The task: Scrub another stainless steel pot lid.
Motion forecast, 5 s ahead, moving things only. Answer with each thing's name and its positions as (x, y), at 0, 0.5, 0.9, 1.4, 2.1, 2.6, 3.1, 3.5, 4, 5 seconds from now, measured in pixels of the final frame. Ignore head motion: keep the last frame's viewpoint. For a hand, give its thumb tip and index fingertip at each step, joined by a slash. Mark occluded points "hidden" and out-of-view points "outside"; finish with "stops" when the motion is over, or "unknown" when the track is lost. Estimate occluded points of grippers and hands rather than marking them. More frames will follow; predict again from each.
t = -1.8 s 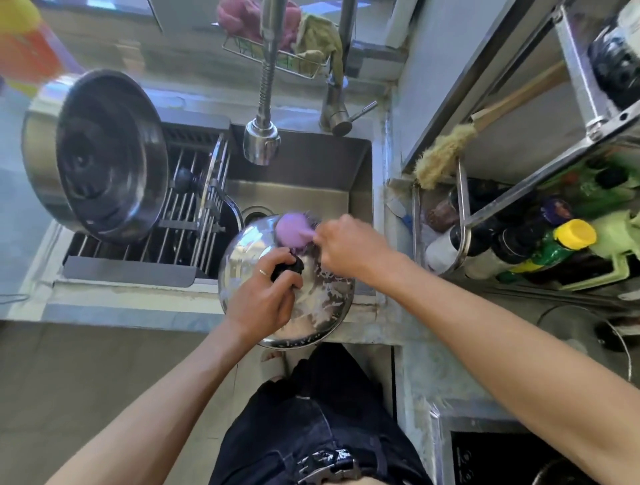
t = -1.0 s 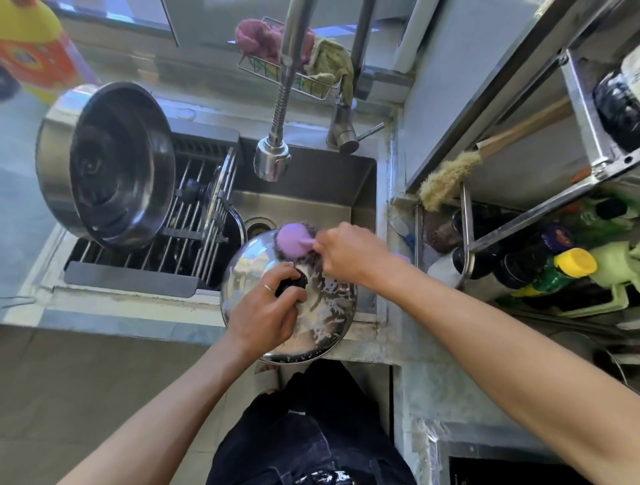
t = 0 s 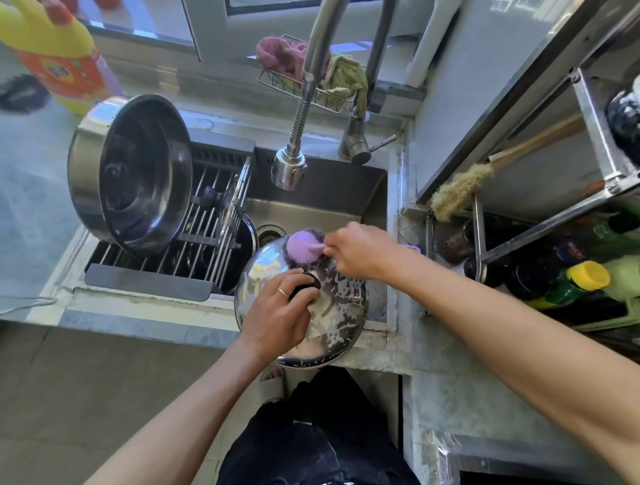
purple-handled steel wool scrubber: (316, 248) (360, 222) (352, 261) (356, 255) (336, 253) (323, 240) (306, 229) (325, 235) (341, 235) (353, 286)
left hand: (302, 300)/(315, 290) (317, 292)/(304, 268) (305, 298)/(311, 268) (305, 304)/(306, 274) (308, 302)/(307, 275) (307, 299)/(308, 280) (305, 298)/(308, 280) (306, 299)/(309, 281) (308, 298)/(310, 278) (289, 310)/(267, 273)
right hand: (333, 246)/(337, 254) (370, 233)/(370, 241) (365, 265)/(362, 271) (375, 267)/(369, 263) (361, 265)/(350, 259) (345, 250)/(339, 248) (321, 236)/(319, 240) (346, 246)/(344, 249) (357, 245)/(354, 248) (368, 295)/(368, 296)

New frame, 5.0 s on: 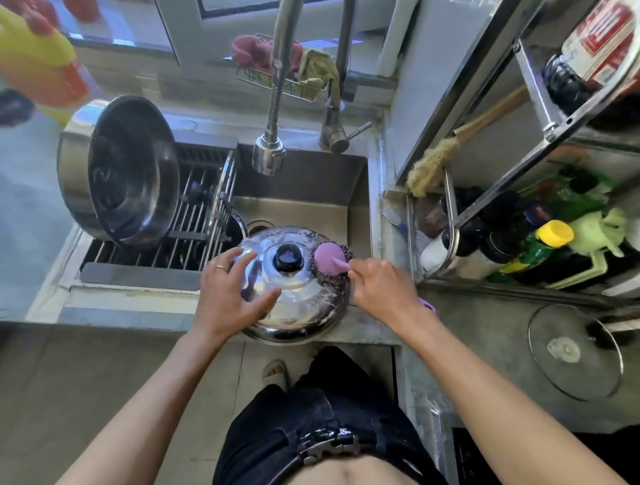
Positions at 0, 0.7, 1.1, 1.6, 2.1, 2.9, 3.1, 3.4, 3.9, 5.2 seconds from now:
stainless steel pot lid with black knob: (290, 284) (283, 272) (302, 233) (302, 233) (292, 206) (322, 185) (313, 178) (301, 194) (309, 179) (322, 162)
purple-handled steel wool scrubber: (339, 263) (341, 270) (338, 262) (348, 228) (353, 220) (383, 198) (384, 196) (368, 203) (327, 220) (328, 221)
left hand: (278, 289)/(256, 258) (284, 266)/(229, 257) (260, 288)/(256, 279) (280, 251)/(277, 244) (286, 237)/(285, 231) (278, 209)/(273, 201) (250, 224)/(262, 244) (254, 224)/(258, 221) (233, 204)/(251, 211) (234, 186)/(259, 195)
right hand: (353, 269)/(354, 272) (356, 277)/(355, 283) (350, 268)/(347, 278) (358, 235)/(357, 249) (357, 231)/(358, 242) (361, 204)/(364, 206) (365, 202)/(367, 202) (359, 213)/(363, 210) (338, 219)/(341, 236) (337, 227)/(336, 241)

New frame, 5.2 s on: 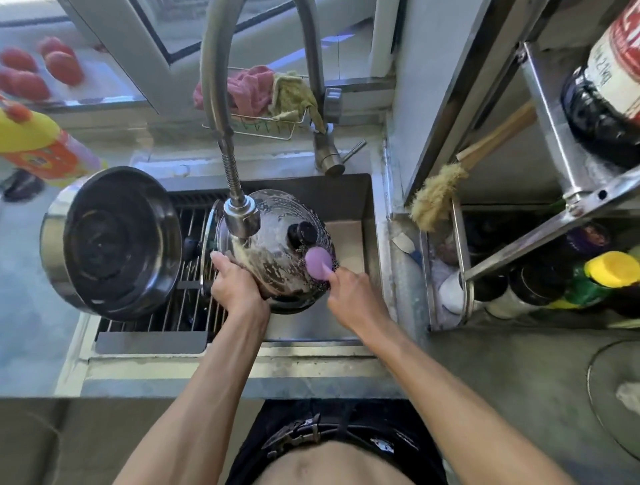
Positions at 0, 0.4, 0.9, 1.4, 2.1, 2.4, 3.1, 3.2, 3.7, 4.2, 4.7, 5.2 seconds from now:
stainless steel pot lid with black knob: (276, 251) (281, 245) (281, 250) (299, 258) (276, 258) (291, 265) (286, 251) (289, 257) (282, 258) (288, 235) (287, 256) (285, 220)
purple-handled steel wool scrubber: (324, 268) (328, 273) (324, 275) (366, 244) (306, 284) (303, 216) (303, 246) (301, 226) (344, 230) (324, 266) (323, 286) (334, 263)
left hand: (216, 249)/(243, 254) (221, 241)/(251, 247) (223, 248)/(253, 254) (233, 250)/(256, 262) (220, 254)/(250, 262) (231, 253)/(260, 267) (239, 228)/(270, 250) (246, 230)/(276, 254) (223, 248)/(247, 257) (238, 230)/(265, 238) (250, 247)/(271, 246) (233, 250)/(261, 229)
right hand: (335, 275)/(336, 288) (339, 276)/(340, 290) (330, 275)/(335, 297) (374, 244)/(377, 262) (319, 288)/(324, 304) (310, 214)/(318, 226) (313, 249)/(318, 261) (311, 227)/(316, 240) (350, 235)/(349, 254) (331, 272)/(329, 283) (337, 294)/(335, 293) (342, 275)/(334, 258)

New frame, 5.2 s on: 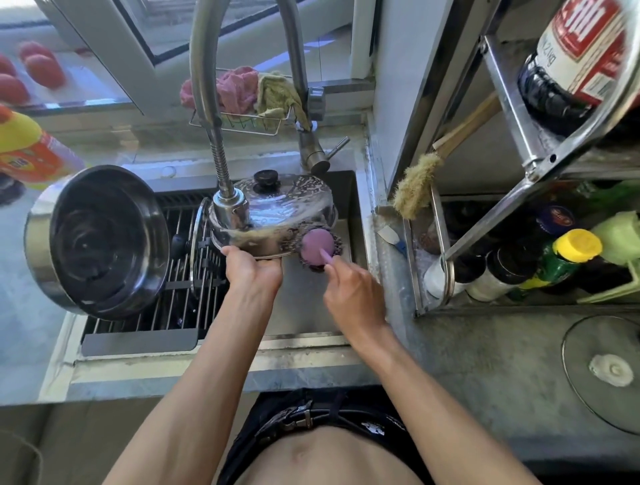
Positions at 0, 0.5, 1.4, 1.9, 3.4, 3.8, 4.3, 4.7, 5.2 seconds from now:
stainless steel pot lid with black knob: (273, 214) (270, 223) (276, 264) (290, 265) (283, 277) (285, 266) (269, 263) (276, 265) (290, 273)
purple-handled steel wool scrubber: (322, 252) (334, 247) (324, 253) (327, 227) (292, 223) (291, 260) (284, 250) (324, 233) (343, 208)
left hand: (222, 244)/(249, 224) (247, 255)/(252, 231) (276, 233)/(283, 248) (261, 251)/(270, 266) (268, 256)/(266, 273) (250, 226)/(271, 266) (232, 229)/(238, 277) (244, 240)/(242, 285) (242, 244)/(240, 276)
right hand: (330, 264)/(322, 248) (342, 257)/(335, 250) (328, 255)/(335, 277) (343, 233)/(342, 244) (301, 241)/(300, 235) (297, 252)/(311, 266) (288, 247)/(303, 266) (331, 234)/(339, 253) (346, 217)/(353, 232)

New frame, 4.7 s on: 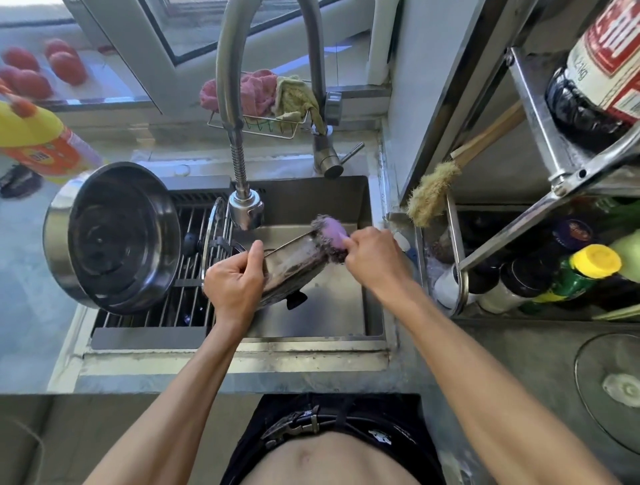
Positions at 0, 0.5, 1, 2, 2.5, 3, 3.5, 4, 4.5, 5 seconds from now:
stainless steel pot lid with black knob: (288, 268) (301, 276) (305, 281) (286, 274) (304, 273) (303, 269) (289, 274) (282, 275) (290, 276) (306, 274)
purple-handled steel wool scrubber: (337, 238) (357, 213) (313, 224) (318, 238) (338, 202) (305, 208) (312, 231) (296, 249) (336, 231) (325, 220)
left hand: (258, 241)/(254, 286) (254, 245)/(251, 277) (294, 242)/(292, 273) (243, 254)/(242, 280) (253, 263)/(261, 269) (285, 236)/(284, 269) (244, 239)/(262, 276) (252, 251)/(246, 289) (239, 263)/(238, 280) (262, 241)/(261, 268)
right hand: (343, 238)/(351, 258) (360, 223)/(366, 238) (319, 245)/(316, 236) (326, 237)/(334, 258) (344, 220)/(341, 220) (307, 227)/(304, 220) (320, 224)/(326, 239) (305, 250)/(312, 262) (343, 230)/(349, 252) (332, 236)/(327, 219)

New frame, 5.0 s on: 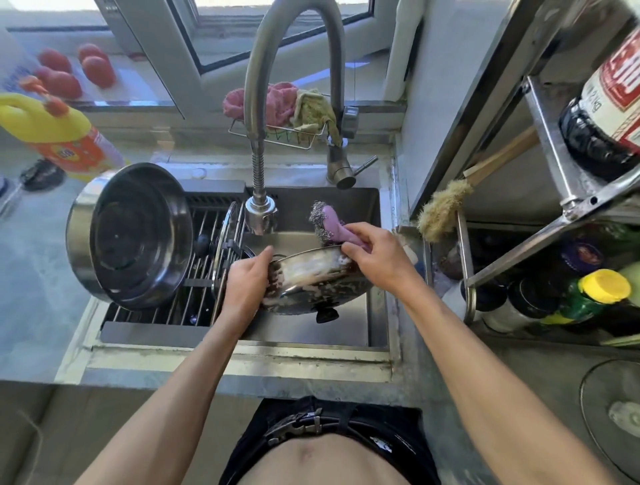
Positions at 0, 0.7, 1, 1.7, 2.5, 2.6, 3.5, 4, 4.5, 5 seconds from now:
stainless steel pot lid with black knob: (315, 281) (308, 273) (311, 275) (312, 279) (308, 275) (308, 273) (306, 282) (305, 283) (297, 279) (287, 274)
purple-handled steel wool scrubber: (336, 229) (352, 234) (357, 237) (350, 215) (340, 241) (346, 241) (340, 223) (334, 219) (308, 245) (328, 237)
left hand: (274, 247)/(271, 273) (258, 245)/(265, 289) (265, 251)/(259, 287) (258, 264)/(262, 273) (277, 242)/(277, 286) (273, 244)/(274, 287) (250, 256)/(249, 283) (265, 235)/(277, 278) (267, 239)/(263, 289) (246, 243)/(246, 274)
right hand: (343, 246)/(339, 228) (358, 231)/(362, 254) (367, 240)/(370, 261) (347, 236)/(348, 213) (347, 241)/(352, 260) (353, 240)/(356, 260) (340, 245)/(344, 212) (341, 227)/(339, 205) (324, 247)/(321, 245) (340, 242)/(337, 247)

